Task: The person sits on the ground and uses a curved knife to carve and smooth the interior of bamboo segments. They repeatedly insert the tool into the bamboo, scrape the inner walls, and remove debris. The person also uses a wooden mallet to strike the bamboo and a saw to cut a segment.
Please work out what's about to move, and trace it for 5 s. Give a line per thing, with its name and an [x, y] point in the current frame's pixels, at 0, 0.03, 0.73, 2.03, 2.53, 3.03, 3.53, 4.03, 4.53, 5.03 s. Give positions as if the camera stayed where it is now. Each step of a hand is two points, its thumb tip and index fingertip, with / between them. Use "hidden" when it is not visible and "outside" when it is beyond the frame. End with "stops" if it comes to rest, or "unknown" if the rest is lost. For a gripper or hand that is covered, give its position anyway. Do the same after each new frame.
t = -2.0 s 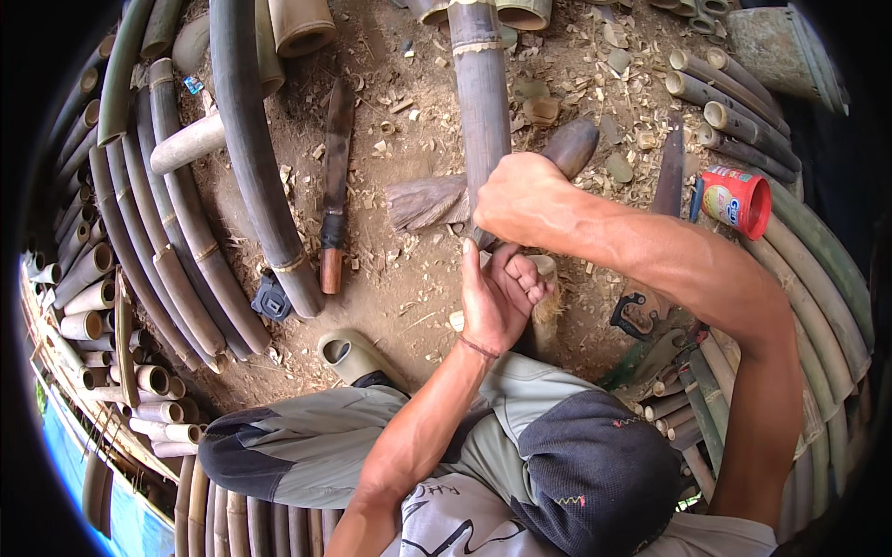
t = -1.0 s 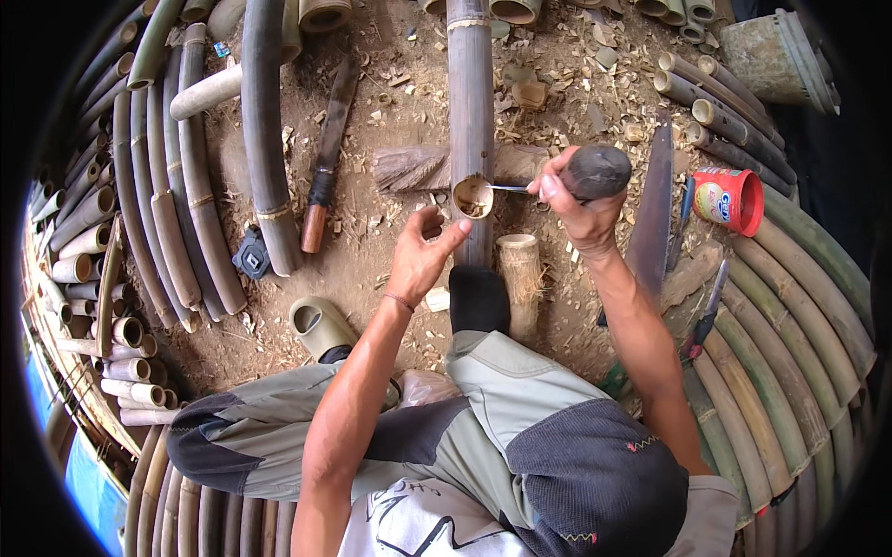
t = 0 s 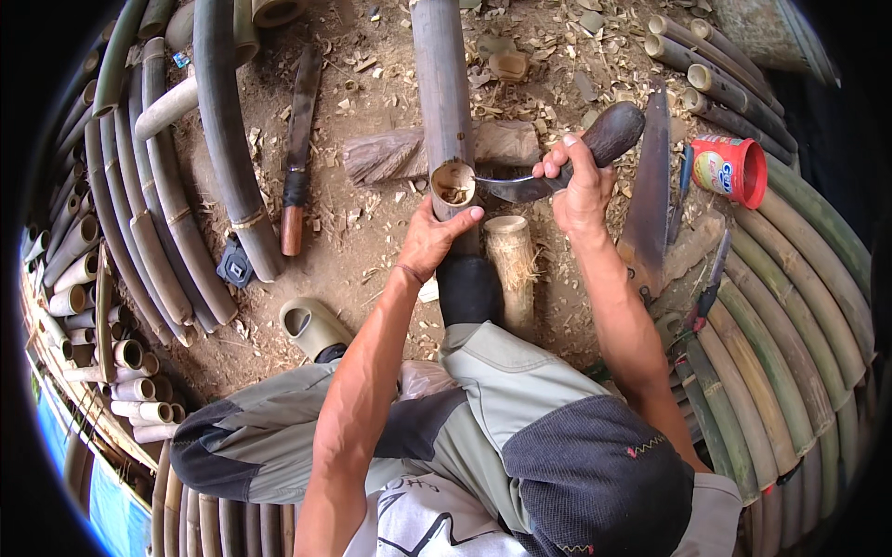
curved carving knife with dark handle: [574, 160] [574, 160] [487, 288] [478, 274] [543, 151] [515, 140] [580, 105] [580, 91] stops
dark bamboo pole with pale side peg: [223, 118] [223, 118] [223, 118] [223, 118] [223, 118] [223, 118] [221, 90] [465, 305] [526, 319] [510, 310]
left hand: [480, 211]/[460, 192] [479, 212]/[461, 191] [477, 215]/[465, 194] [460, 201]/[467, 200] [470, 194]/[462, 192] [444, 197]/[416, 205] [264, 166]/[222, 149] [530, 400]/[435, 307] [547, 397]/[481, 307] [539, 398]/[475, 304]
right hand: [565, 137]/[564, 145] [566, 137]/[565, 144] [469, 315]/[461, 298] [466, 297]/[459, 289] [501, 140]/[510, 130] [472, 143]/[480, 135] [587, 139]/[576, 97] [506, 339]/[540, 305] [535, 352]/[569, 319] [572, 348]/[611, 304]

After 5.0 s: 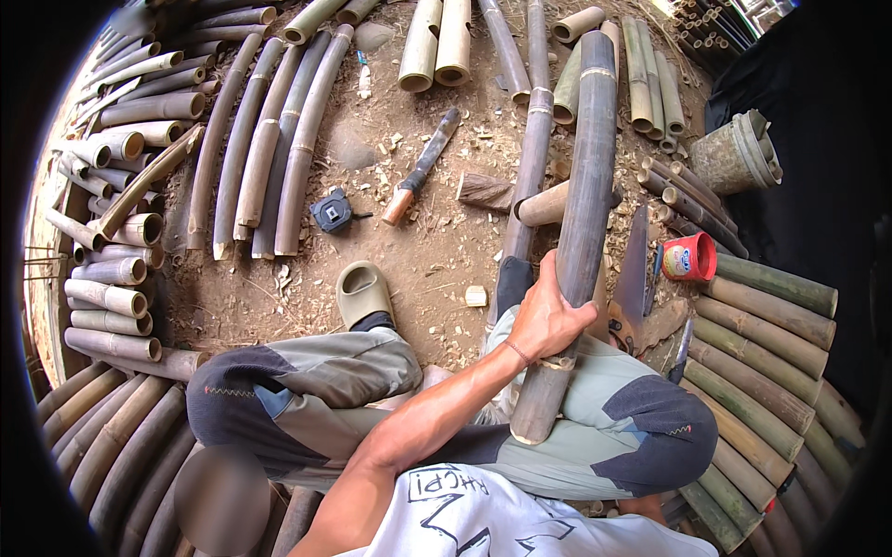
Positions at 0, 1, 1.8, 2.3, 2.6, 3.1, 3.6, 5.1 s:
long gray bamboo pole with carved hole: [531, 167] [531, 167] [531, 167] [531, 167] [531, 167] [531, 167] [531, 167] [540, 218]
dark bamboo pole with pale side peg: [585, 216] [584, 200] [578, 207] [577, 200] [587, 195] [597, 187] [587, 196] [532, 193]
frayed wooden club mallet: hidden [677, 113] [595, 138] [634, 179] [604, 221] [562, 275] stops
left hand: [589, 304]/[546, 251] [590, 305]/[544, 248] [590, 261]/[543, 203] [581, 259]/[532, 210] [595, 262]/[565, 231] [601, 267]/[576, 225] [592, 276]/[571, 232] [501, 245]/[486, 224]
right hand: [578, 361]/[606, 334] [655, 237]/[704, 171] [634, 240]/[665, 166] [603, 257]/[645, 212] [600, 313]/[611, 292] [565, 190]/[550, 165] [552, 187]/[531, 153] [585, 323]/[595, 305]

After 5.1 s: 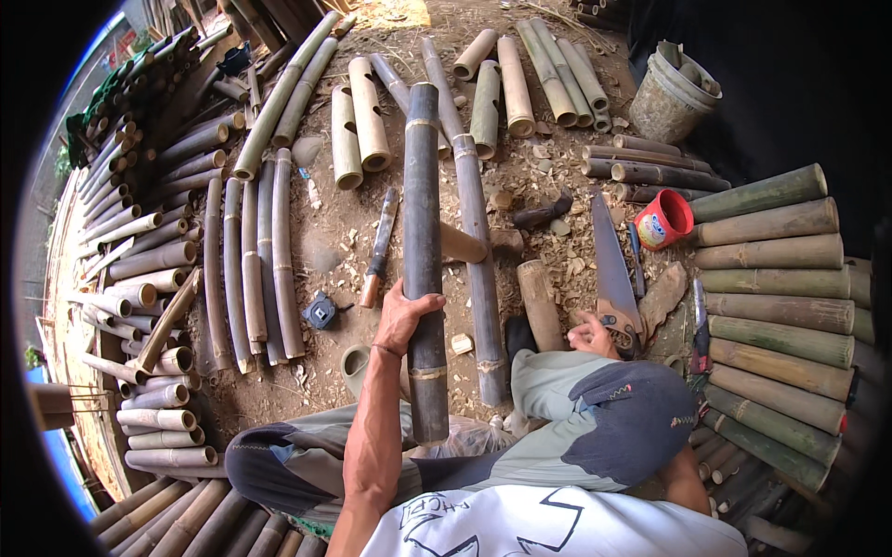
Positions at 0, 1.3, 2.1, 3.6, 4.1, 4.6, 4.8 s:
long gray bamboo pole with carved hole: [478, 258] [559, 82] stops
dark bamboo pole with pale side peg: [422, 251] [498, 79] stops
long purplish-brown bamboo pole: [396, 91] [403, 103] [463, 235] [464, 212] stops
machete with wooden handle: [379, 248] [379, 248] [379, 248] [447, 204] [498, 219] [539, 232] [528, 242]
short tan bamboo tube: [254, 297] [254, 297] [254, 297] [254, 297] [254, 297] [241, 277] [262, 253]
left hand: [436, 298]/[425, 283] [438, 149]/[423, 163] [493, 332]/[470, 325] [435, 276]/[430, 278] [303, 281]/[286, 281] [237, 294]/[220, 301] [208, 262]/[209, 242]
right hand: [569, 332]/[577, 310] [563, 169]/[565, 156] unknown

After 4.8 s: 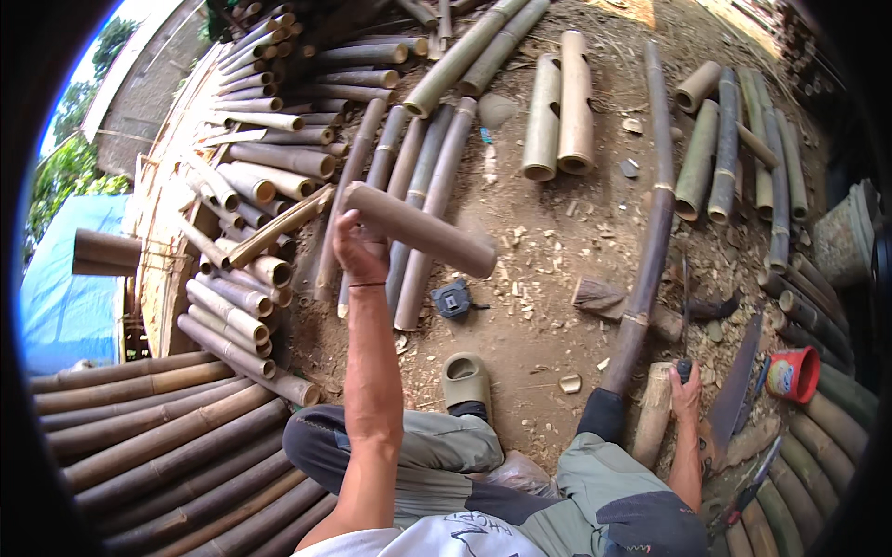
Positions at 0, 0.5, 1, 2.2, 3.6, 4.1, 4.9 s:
frayed wooden club mallet: [652, 412] [652, 412] [652, 412] [652, 412] [652, 412] [652, 412] [648, 464]
machete with wooden handle: [686, 334] [673, 337] [671, 335] [671, 335] [704, 381] [695, 383] [579, 248]
short tan bamboo tube: [421, 230] [589, 356] [630, 352] [622, 338] [645, 333] [636, 328] [549, 293]
left hand: [350, 216]/[358, 190] [587, 269]/[608, 297] [605, 265]/[641, 289] [651, 344]/[639, 302] [627, 382]/[628, 332] [623, 360]/[619, 310] [579, 277]/[569, 280]
right hand: [674, 371]/[683, 361] [651, 388]/[675, 376] [627, 407]/[597, 386] [588, 392]/[615, 343] [709, 404]/[709, 398] [710, 399]/[713, 391] [610, 499]/[641, 500]

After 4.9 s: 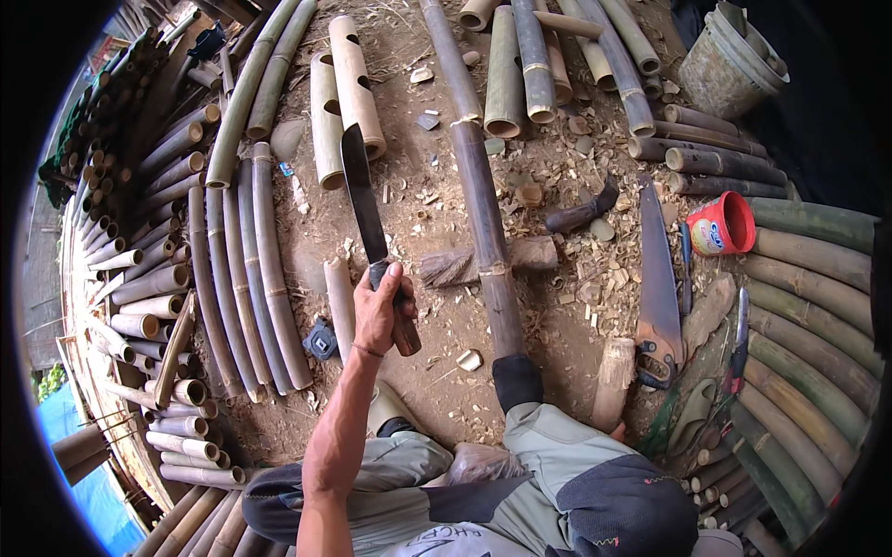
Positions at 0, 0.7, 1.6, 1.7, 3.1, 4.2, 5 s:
frayed wooden club mallet: [612, 384] [683, 247] [594, 231] [588, 227] [556, 232] [573, 238] [508, 408]
machete with wooden handle: [374, 244] [428, 279] [428, 281] [428, 282] [445, 275] [442, 336] [437, 325]
left hand: [400, 266]/[398, 271] [420, 289]/[382, 293] [421, 290]/[384, 295] [420, 291]/[384, 296] [438, 284]/[402, 281] [412, 354]/[405, 344] [409, 335]/[400, 331]
right hand: [589, 436]/[623, 421] [673, 353]/[668, 299] [597, 324]/[619, 242] [592, 324]/[618, 240] [589, 306]/[614, 234] [597, 332]/[622, 247] [567, 370]/[538, 341]

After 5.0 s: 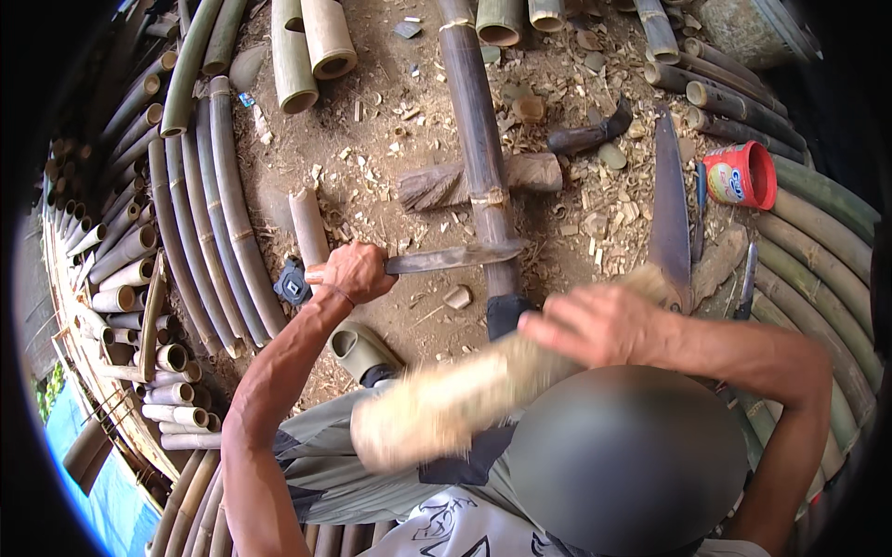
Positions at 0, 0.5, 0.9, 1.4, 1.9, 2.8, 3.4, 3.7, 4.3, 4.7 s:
frayed wooden club mallet: [502, 373] [559, 273] [565, 248] [575, 327] [671, 219] [527, 182] [630, 118] [551, 160] [552, 245] [522, 307]
machete with wooden handle: [418, 262] [422, 257] [416, 253] [423, 267] [412, 205] [409, 209] [413, 275] [417, 263] [413, 250] [421, 203]
left hand: [388, 272]/[378, 267] [395, 267]/[382, 264] [391, 267]/[379, 262] [407, 284]/[381, 268] [391, 211]/[351, 222] [395, 214]/[359, 222] [383, 277]/[374, 256] [391, 281]/[381, 263] [391, 262]/[376, 252] [397, 209]/[370, 220]
right hand: [570, 320]/[538, 287] [597, 270]/[574, 234] [607, 259]/[588, 212] [622, 371]/[635, 313] [665, 319]/[680, 249] [562, 248]/[576, 168] [601, 218]/[656, 137] [586, 257]/[612, 164] [586, 256]/[553, 211] [584, 343]/[569, 271]

